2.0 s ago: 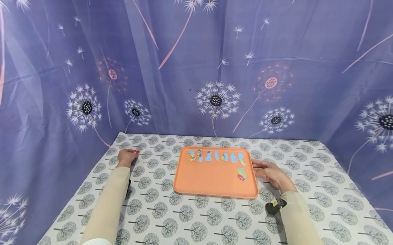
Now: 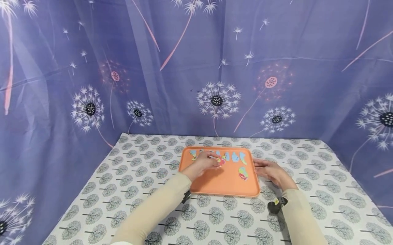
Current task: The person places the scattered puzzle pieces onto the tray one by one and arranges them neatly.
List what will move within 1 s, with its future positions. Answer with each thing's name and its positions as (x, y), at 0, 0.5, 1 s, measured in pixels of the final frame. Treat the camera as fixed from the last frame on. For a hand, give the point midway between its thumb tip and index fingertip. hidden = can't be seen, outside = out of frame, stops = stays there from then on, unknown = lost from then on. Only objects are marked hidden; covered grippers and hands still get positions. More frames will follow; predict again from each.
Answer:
red puzzle piece: (221, 163) (229, 167) (231, 170)
left hand: (222, 161) (231, 165) (232, 169)

